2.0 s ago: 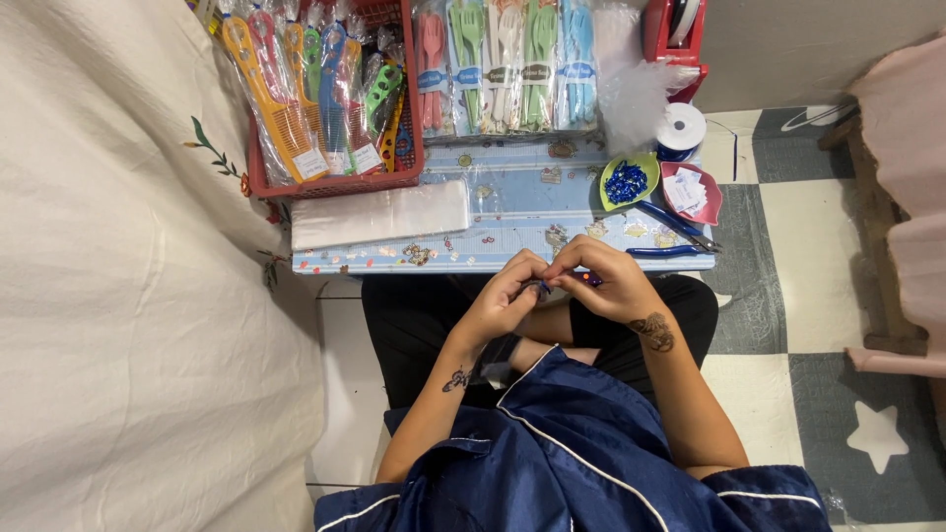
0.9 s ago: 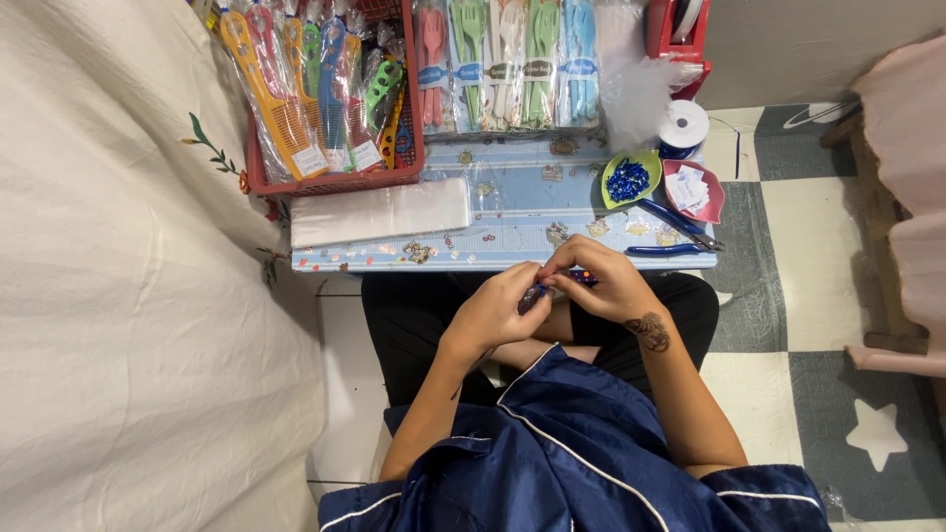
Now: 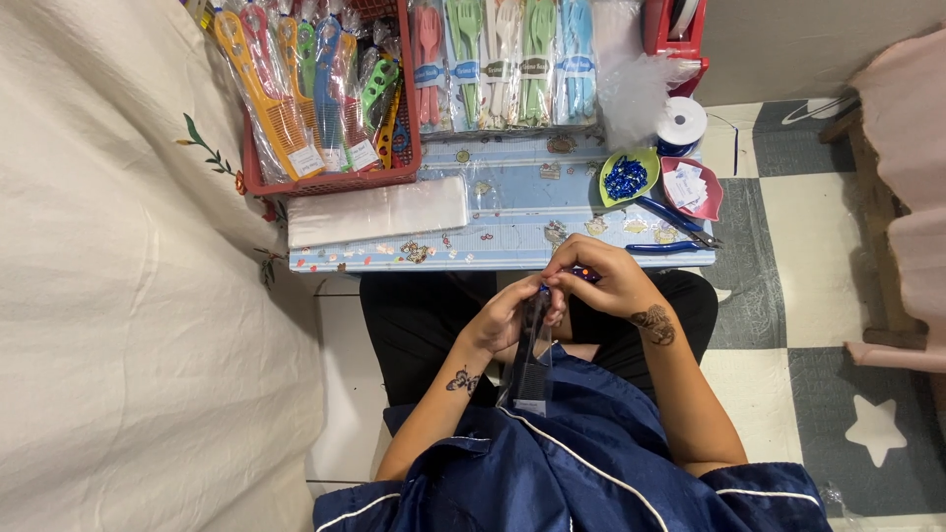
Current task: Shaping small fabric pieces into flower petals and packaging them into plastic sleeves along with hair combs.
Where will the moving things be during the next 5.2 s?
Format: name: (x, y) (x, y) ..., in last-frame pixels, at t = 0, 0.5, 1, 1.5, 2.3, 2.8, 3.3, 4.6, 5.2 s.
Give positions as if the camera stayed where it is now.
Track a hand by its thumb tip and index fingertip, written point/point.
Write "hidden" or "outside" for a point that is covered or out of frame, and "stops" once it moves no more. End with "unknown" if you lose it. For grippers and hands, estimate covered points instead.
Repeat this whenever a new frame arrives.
black comb in clear sleeve: (529, 352) (513, 347) (543, 362) (437, 264) (247, 100) (262, 79) (238, 67) (256, 91) (254, 90)
left hand: (533, 283)/(556, 283) (544, 295)/(566, 279) (533, 303)/(554, 287) (423, 240)/(452, 210) (240, 91)/(236, 73) (333, 127)/(318, 69) (320, 122)/(267, 66) (324, 149)/(302, 115) (307, 162)/(278, 124)
right hand: (554, 277)/(551, 276) (554, 279)/(553, 278) (547, 294)/(544, 293) (565, 243)/(553, 220) (540, 242)/(533, 238) (538, 244)/(534, 239) (540, 241)/(534, 237) (663, 90)/(656, 81) (716, 29)/(716, 7)

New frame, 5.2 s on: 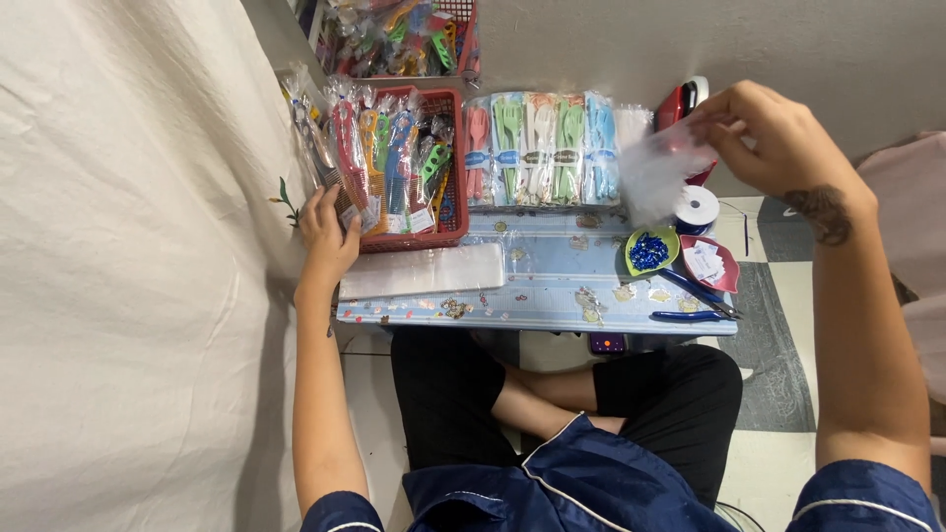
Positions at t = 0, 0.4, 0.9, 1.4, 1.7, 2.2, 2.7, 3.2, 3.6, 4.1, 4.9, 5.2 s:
yellow comb: (439, 195) (439, 195) (439, 195) (439, 195) (439, 195) (439, 195) (433, 191) (444, 179) (437, 178) (439, 171) (533, 246) (698, 238)
clear plastic sleeve: (662, 157) (611, 357) (605, 385) (584, 387) (566, 398) (507, 398) (495, 397) (496, 400) (495, 400) (495, 398) (502, 382) (513, 367)
left hand: (357, 220)/(336, 188) (566, 319)/(576, 254) (582, 355)/(606, 327) (558, 373)/(577, 363) (546, 391)/(553, 366) (502, 398)/(514, 393) (487, 398)/(500, 393) (488, 399)/(501, 398) (490, 402)/(502, 398) (490, 398)/(500, 395) (504, 377)/(507, 382) (513, 366)/(519, 357)
right hand: (712, 132)/(711, 116) (612, 289)/(594, 225) (601, 339)/(606, 327) (584, 380)/(601, 375) (572, 382)/(596, 370) (448, 214)/(449, 212) (453, 212)/(433, 224) (443, 228)/(444, 231) (441, 222)/(445, 228) (423, 246)/(457, 231) (602, 182)/(602, 174) (751, 274)/(764, 209)

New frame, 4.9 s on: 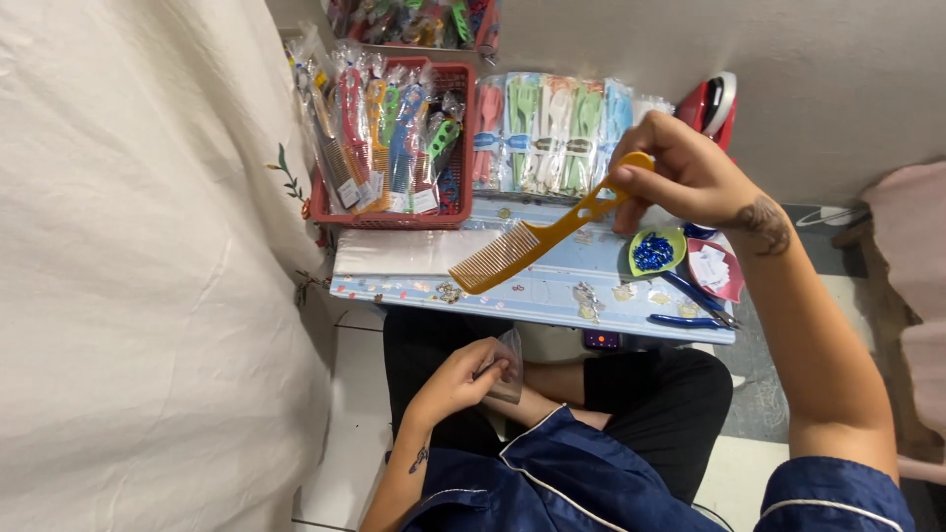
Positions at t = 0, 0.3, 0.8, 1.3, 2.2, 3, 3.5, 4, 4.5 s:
yellow comb: (550, 233) (726, 236) (737, 302) (656, 336) (558, 361) (544, 313) (541, 313) stops
clear plastic sleeve: (506, 369) (518, 356) (529, 387) (539, 409) (562, 350) (546, 309) (544, 309) stops
small white paper label: hidden hidden hidden hidden hidden (716, 251) (728, 255) (723, 232) (573, 226)
left hand: (508, 365)/(511, 371) (517, 355)/(524, 346) (557, 364)/(552, 358) (590, 391)/(579, 383) (577, 351)/(577, 325) (558, 286)/(555, 274) (556, 288)/(554, 275) (556, 291)/(555, 275) (559, 295)/(553, 280)
right hand: (629, 171)/(629, 162) (782, 280)/(805, 211) (836, 303)/(817, 293) (698, 300)/(675, 301) (685, 266)/(668, 227) (714, 274)/(713, 239) (725, 265)/(750, 273) (730, 237)/(730, 243) (583, 224)/(579, 209)

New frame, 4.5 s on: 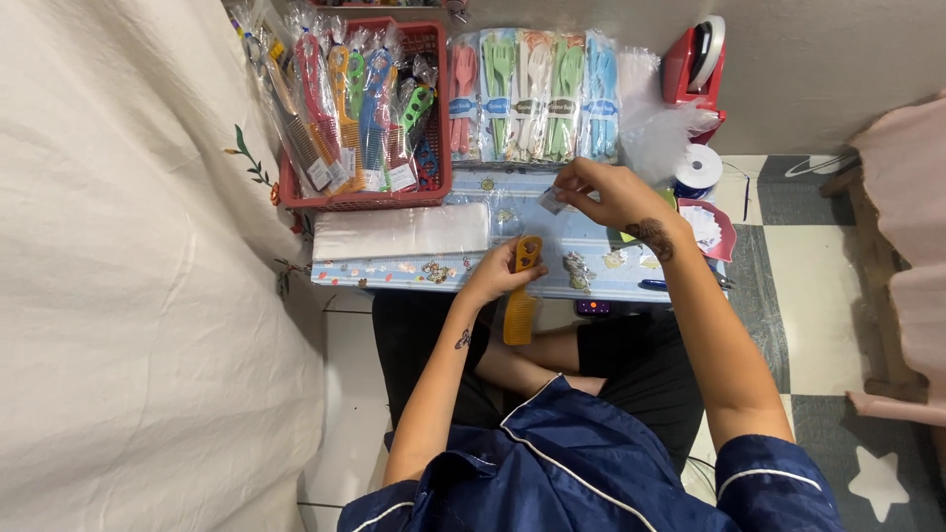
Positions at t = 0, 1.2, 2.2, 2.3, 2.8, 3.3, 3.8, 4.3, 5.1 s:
yellow comb: (522, 293) (520, 293) (532, 300) (528, 303) (520, 299) (527, 309) (521, 311) (511, 311) (496, 306)
clear plastic sleeve: (523, 288) (522, 290) (532, 298) (528, 300) (521, 296) (530, 307) (524, 308) (514, 308) (501, 305)
small white paper label: (554, 201) (538, 243) (530, 343) (524, 345) (521, 343) (540, 351) (530, 351) (516, 354) (489, 347)
left hand: (544, 274)/(537, 259) (546, 274)/(540, 250) (535, 255)/(534, 250) (534, 257)/(532, 250) (526, 252)/(524, 243) (532, 259)/(528, 257) (533, 263)/(527, 262) stops
right hand: (564, 199)/(560, 183) (542, 224)/(547, 226) (556, 254)/(560, 239) (554, 256)/(559, 250) (550, 254)/(553, 247) (543, 259)/(543, 253) (538, 261)/(539, 252) (527, 253)/(527, 252) (531, 253)/(535, 248)

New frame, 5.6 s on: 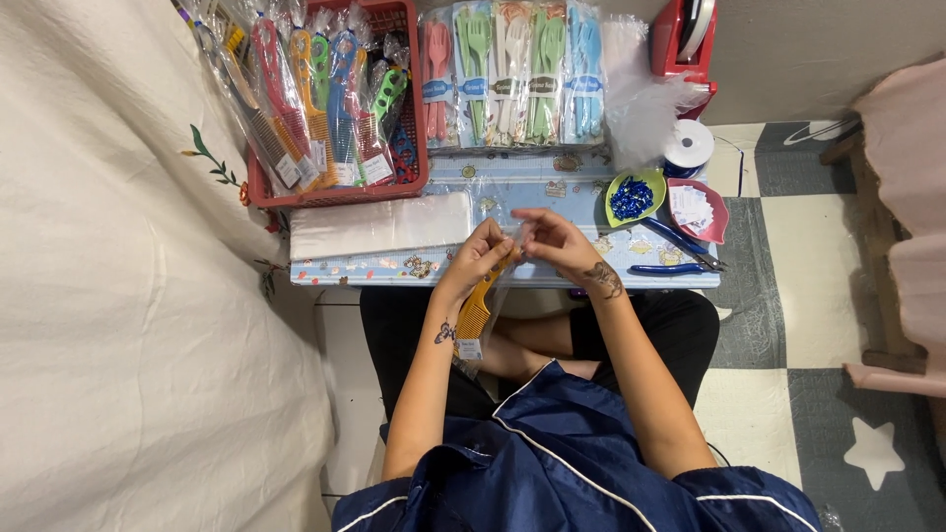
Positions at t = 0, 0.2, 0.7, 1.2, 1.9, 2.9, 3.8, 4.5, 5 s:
yellow comb: (479, 297) (479, 298) (484, 294) (482, 299) (480, 303) (487, 325) (488, 325) (499, 311) (498, 311)
clear plastic sleeve: (485, 296) (483, 297) (489, 293) (486, 296) (483, 301) (487, 319) (488, 321) (500, 308) (501, 308)
small white paper label: (469, 349) (467, 350) (475, 341) (469, 346) (465, 356) (470, 368) (469, 366) (501, 351) (506, 356)
left hand: (516, 239)/(505, 245) (516, 244)/(509, 249) (528, 257)/(512, 251) (524, 242)/(514, 247) (515, 249)/(529, 241) (514, 249)/(518, 265) (523, 254)/(521, 268) (509, 240)/(516, 248) (503, 237)/(515, 250)
right hand: (522, 246)/(515, 213) (513, 254)/(507, 230) (523, 243)/(521, 240) (530, 252)/(515, 220) (519, 246)/(515, 238) (526, 229)/(522, 225) (520, 240)/(515, 239) (514, 245)/(521, 229) (515, 243)/(521, 245)

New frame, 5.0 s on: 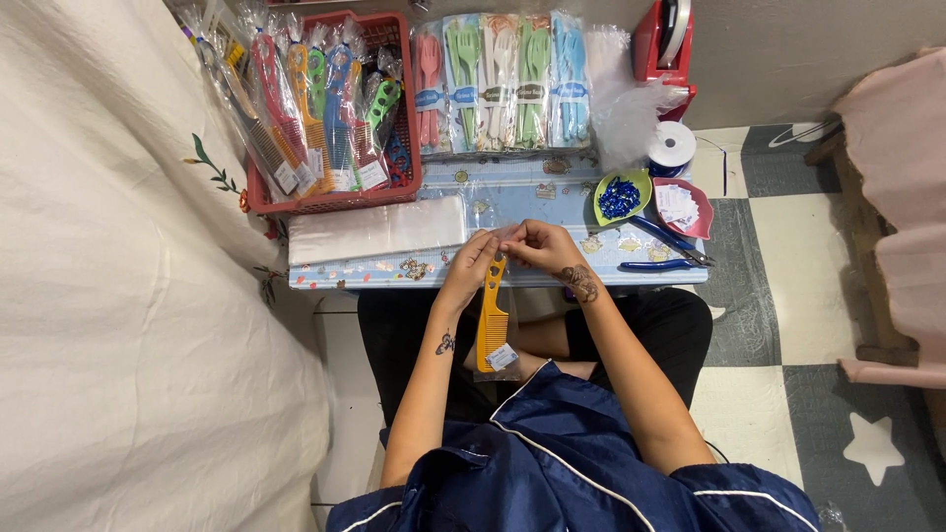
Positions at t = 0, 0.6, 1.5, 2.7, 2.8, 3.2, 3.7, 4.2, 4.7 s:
small white paper label: (501, 356) (511, 345) (493, 360) (510, 345) (512, 347) (468, 354) stops
left hand: (495, 239)/(507, 251) (505, 246)/(500, 251) (511, 262)/(502, 262) (503, 253)/(491, 259) stops
right hand: (508, 245)/(514, 247) (509, 247)/(513, 245) (506, 251)/(504, 247) (507, 248)/(508, 243) (507, 249)/(506, 243) (508, 257)/(500, 230) (511, 251)/(511, 242) (612, 200)/(612, 190) (615, 201)/(617, 192)

